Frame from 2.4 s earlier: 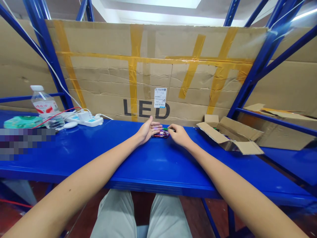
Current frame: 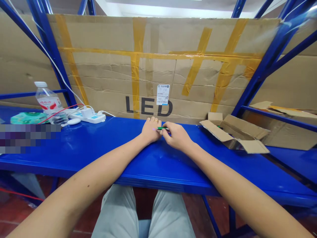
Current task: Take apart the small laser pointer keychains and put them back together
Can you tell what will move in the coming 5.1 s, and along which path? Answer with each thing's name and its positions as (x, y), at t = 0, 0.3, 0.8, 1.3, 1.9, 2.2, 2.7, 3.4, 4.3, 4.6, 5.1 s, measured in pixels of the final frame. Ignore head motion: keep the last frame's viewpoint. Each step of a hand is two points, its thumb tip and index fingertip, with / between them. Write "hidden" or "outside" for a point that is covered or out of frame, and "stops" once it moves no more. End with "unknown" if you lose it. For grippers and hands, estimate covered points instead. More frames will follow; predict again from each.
green laser pointer keychain: (161, 128) (159, 131) (161, 130) (161, 131) (160, 131) (160, 131) (161, 131) (168, 129) (167, 129) (168, 126) (164, 123)
left hand: (161, 128)/(158, 125) (159, 129)/(157, 128) (158, 130)/(154, 130) (157, 126)/(151, 129) (149, 128)/(148, 130) (152, 127)/(149, 130) (152, 128)/(149, 130) (152, 128)/(149, 131) (152, 127)/(149, 130) (151, 126)/(148, 129) (148, 127)/(146, 128)
right hand: (164, 129)/(164, 131) (162, 132)/(162, 133) (163, 131)/(163, 132) (163, 131)/(163, 132) (163, 132)/(163, 132) (163, 132)/(162, 133) (164, 131)/(164, 132) (165, 129)/(165, 129) (166, 130)/(165, 129) (168, 126)/(167, 127) (164, 123)/(163, 125)

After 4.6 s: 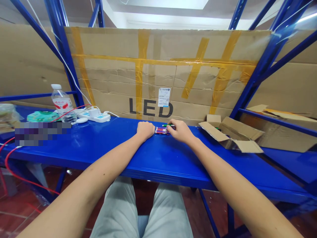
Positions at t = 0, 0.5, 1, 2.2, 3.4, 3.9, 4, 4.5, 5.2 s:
green laser pointer keychain: (167, 125) (164, 124) (161, 126) stops
red laser pointer body: (161, 133) (161, 133) (161, 133) (161, 133) (161, 133) (161, 133) (161, 133) (161, 133) (165, 125)
red end cap with carabiner: hidden hidden hidden (169, 132) (169, 132) (169, 132) (169, 132) (167, 133) (168, 126)
right hand: (168, 126)/(168, 127) (165, 124)/(164, 125) (164, 126)/(162, 126) (179, 132)/(178, 132) (179, 134)/(178, 132) (173, 130)/(169, 129) (170, 131)/(166, 131) (165, 133)/(165, 133) (166, 124)/(167, 124)

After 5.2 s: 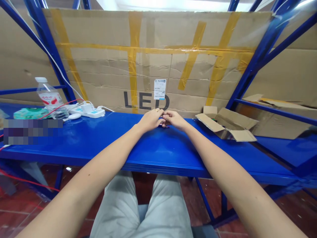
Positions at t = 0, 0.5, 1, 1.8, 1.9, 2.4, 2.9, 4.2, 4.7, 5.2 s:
red laser pointer body: (161, 118) (160, 121) (158, 125) (151, 128) (151, 128) (147, 132) stops
red end cap with carabiner: (164, 118) (163, 122) (164, 123) (165, 129) (165, 129) (164, 130) (163, 130) (161, 117) stops
left hand: (163, 119)/(163, 116) (159, 121)/(159, 123) (157, 128)/(157, 129) (152, 129)/(150, 128) (151, 129)/(150, 128) (150, 131)/(148, 128) (151, 131)/(150, 130) (160, 118)/(160, 117) (160, 117)/(160, 117) (160, 120)/(161, 119)
right hand: (162, 116)/(163, 117) (161, 122)/(165, 127) (167, 123)/(168, 127) (164, 131)/(168, 131) (165, 131)/(167, 131) (164, 132)/(167, 132) (164, 131)/(167, 132) (161, 120)/(156, 117) (161, 120)/(157, 118) (161, 120)/(159, 116)

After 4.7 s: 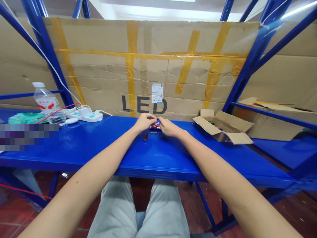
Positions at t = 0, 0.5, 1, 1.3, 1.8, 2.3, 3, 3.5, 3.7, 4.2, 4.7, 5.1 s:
purple laser pointer body: (155, 128) (155, 128) (155, 128) (155, 128) (155, 128) (155, 128) (158, 127) (158, 120) (159, 118) (159, 122) (154, 129) (150, 127)
red end cap with carabiner: (158, 121) (159, 121) (164, 134) (164, 135) (164, 138) stops
purple end cap with carabiner: hidden hidden hidden hidden hidden hidden (164, 128) (162, 129) (163, 119) (162, 122) (162, 127) (161, 127)
left hand: (157, 120)/(158, 121) (158, 124)/(159, 123) (146, 128)/(148, 128) (145, 131)/(146, 131) (146, 131)/(147, 132) (149, 127)/(150, 128) (155, 131)/(156, 130) (156, 122)/(158, 121) (157, 119)/(162, 118) (159, 123)/(160, 124) (152, 130)/(154, 131) (149, 128)/(151, 128)
right hand: (158, 123)/(155, 122) (159, 124)/(157, 119) (165, 136)/(165, 137) (165, 136)/(165, 137) (164, 136)/(163, 137) (164, 129)/(162, 130) (167, 131)/(165, 133) (166, 125)/(167, 126) (164, 122)/(165, 120) (160, 124)/(161, 124) (162, 128)/(162, 129) (161, 127)/(161, 127)

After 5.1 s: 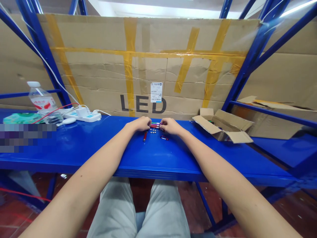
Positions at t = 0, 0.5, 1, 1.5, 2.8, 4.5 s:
purple laser pointer body: (150, 127) (152, 127) (152, 127) (152, 127) (138, 134) (143, 136)
purple end cap with carabiner: (160, 126) (159, 127) (159, 127) (159, 127) (161, 127) (163, 119)
left hand: (148, 128)/(150, 128) (152, 128)/(151, 130) (152, 130)/(152, 130) (152, 130)/(152, 130) (140, 133)/(140, 131) (168, 118)/(167, 119)
right hand: (160, 126)/(160, 127) (158, 127)/(158, 127) (158, 127)/(158, 127) (158, 126)/(158, 126) (161, 127)/(160, 128) (160, 122)/(158, 120)

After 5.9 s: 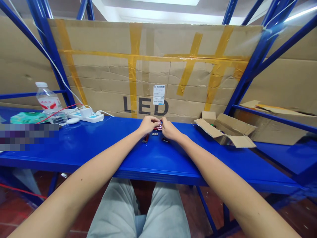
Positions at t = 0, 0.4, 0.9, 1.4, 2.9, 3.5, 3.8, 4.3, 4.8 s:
blue laser pointer body: (157, 130) (157, 130) (157, 130) (157, 130) (160, 129) (159, 123) (157, 124) (154, 128) (151, 128)
purple end cap with carabiner: (161, 123) (165, 125) (169, 137) stops
left hand: (161, 124)/(161, 124) (154, 123)/(156, 122) (141, 129)/(142, 130) (143, 131)/(144, 132) (157, 131)/(158, 130) (159, 125)/(159, 124) (158, 126)/(156, 127) (154, 129)/(154, 130) (150, 129)/(152, 129)
right hand: (160, 125)/(158, 123) (166, 127)/(163, 125) (169, 138)/(169, 138) (167, 136)/(166, 137) (163, 132)/(164, 134) (161, 127)/(159, 125) (159, 128)/(158, 128) (163, 127)/(162, 126) (163, 128)/(161, 127)

